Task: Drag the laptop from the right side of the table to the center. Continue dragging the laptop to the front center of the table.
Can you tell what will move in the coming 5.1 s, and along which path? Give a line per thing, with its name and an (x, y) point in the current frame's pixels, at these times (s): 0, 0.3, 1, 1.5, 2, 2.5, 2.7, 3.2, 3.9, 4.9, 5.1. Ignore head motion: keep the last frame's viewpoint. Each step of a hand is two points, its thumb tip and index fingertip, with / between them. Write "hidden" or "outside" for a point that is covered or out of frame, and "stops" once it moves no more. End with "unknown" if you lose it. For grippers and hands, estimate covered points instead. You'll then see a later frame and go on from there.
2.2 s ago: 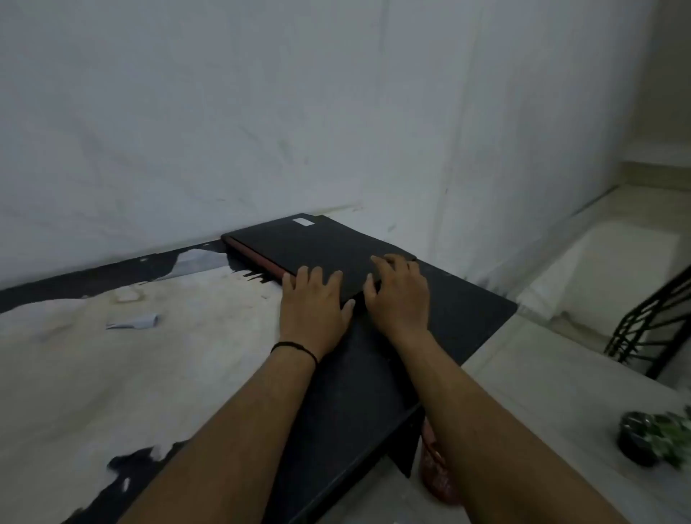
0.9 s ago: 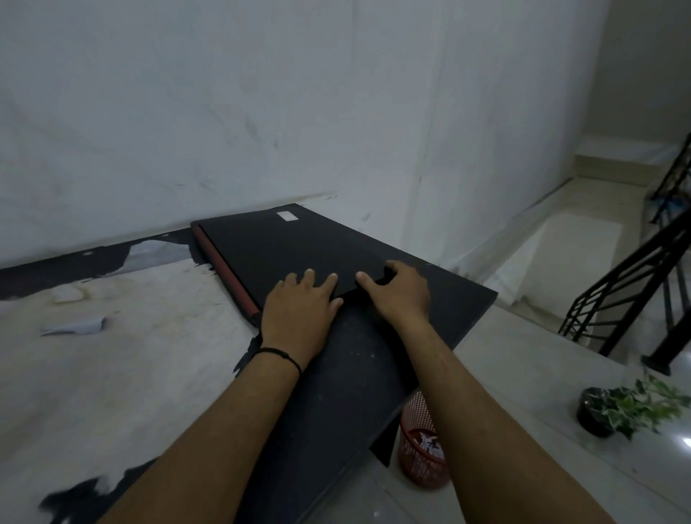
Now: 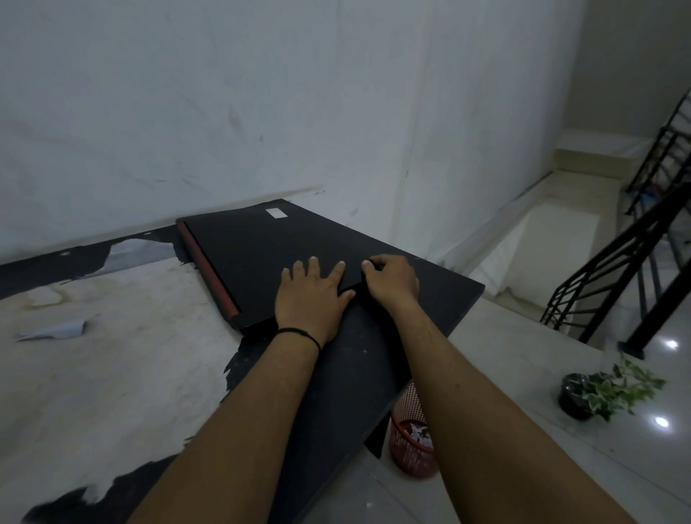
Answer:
black laptop with red hinge: (272, 259) (264, 274) (253, 275) (244, 278) (214, 295) (211, 293) (211, 290) (203, 298) (215, 337) (221, 350) (221, 348)
left hand: (351, 289)/(339, 257) (328, 313)/(317, 276) (371, 305)/(324, 270) (355, 320)/(317, 278) (296, 372)/(276, 314) (319, 321)/(290, 303) (322, 294)/(295, 277) (325, 286)/(300, 276) (321, 354)/(303, 308) (274, 371)/(263, 322) (274, 371)/(264, 320)
right hand: (365, 261)/(366, 261) (351, 283)/(357, 285) (335, 257)/(336, 269) (332, 264)/(331, 271) (313, 296)/(309, 322) (322, 260)/(328, 259) (323, 240)/(339, 229) (314, 238)/(320, 233) (357, 283)/(373, 275) (389, 324)/(385, 288) (359, 335)/(353, 287)

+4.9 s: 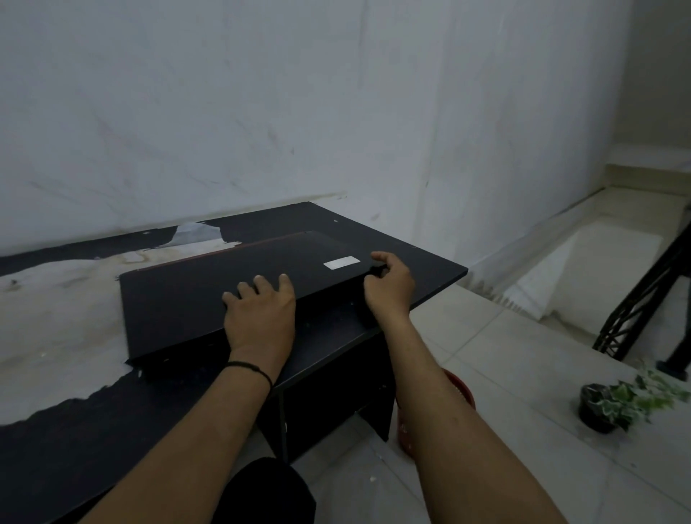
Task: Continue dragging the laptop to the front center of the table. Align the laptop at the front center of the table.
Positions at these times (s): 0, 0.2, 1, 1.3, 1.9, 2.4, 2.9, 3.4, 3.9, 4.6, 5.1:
black laptop with red hinge: (246, 290) (246, 289) (241, 282) (203, 278) outside outside outside outside outside outside outside
left hand: (281, 309)/(277, 274) (282, 308)/(277, 272) (224, 324)/(231, 274) (162, 322)/(180, 268) outside outside outside outside outside outside outside
right hand: (371, 284)/(371, 258) (349, 293)/(347, 256) (330, 303)/(305, 265) (305, 312)/(278, 278) (102, 357)/(54, 321) (108, 399)/(43, 362) (76, 467)/(53, 406) (26, 494)/(40, 403) (52, 457)/(128, 355) (66, 499)/(140, 381) (71, 505)/(136, 393)

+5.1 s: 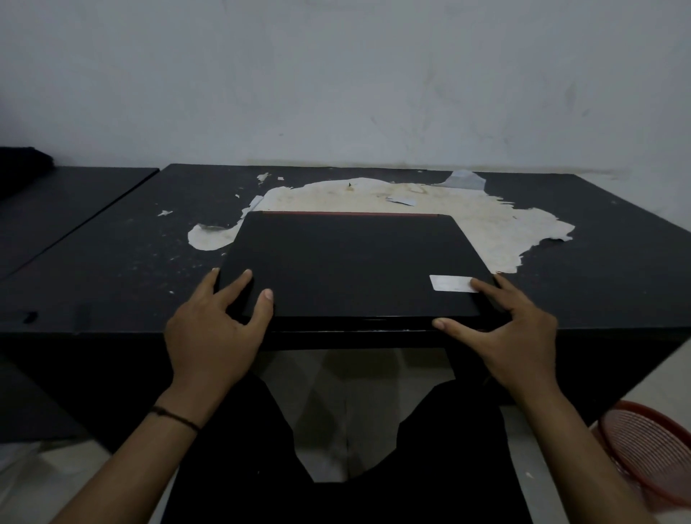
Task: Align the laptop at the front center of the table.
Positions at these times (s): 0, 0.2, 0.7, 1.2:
left hand: (266, 293)/(251, 275) (266, 294)/(251, 277) (278, 297)/(268, 276) (339, 321)/(331, 293)
right hand: (438, 327)/(464, 282) (441, 328)/(464, 281) (425, 320)/(452, 280) (393, 321)/(396, 294)

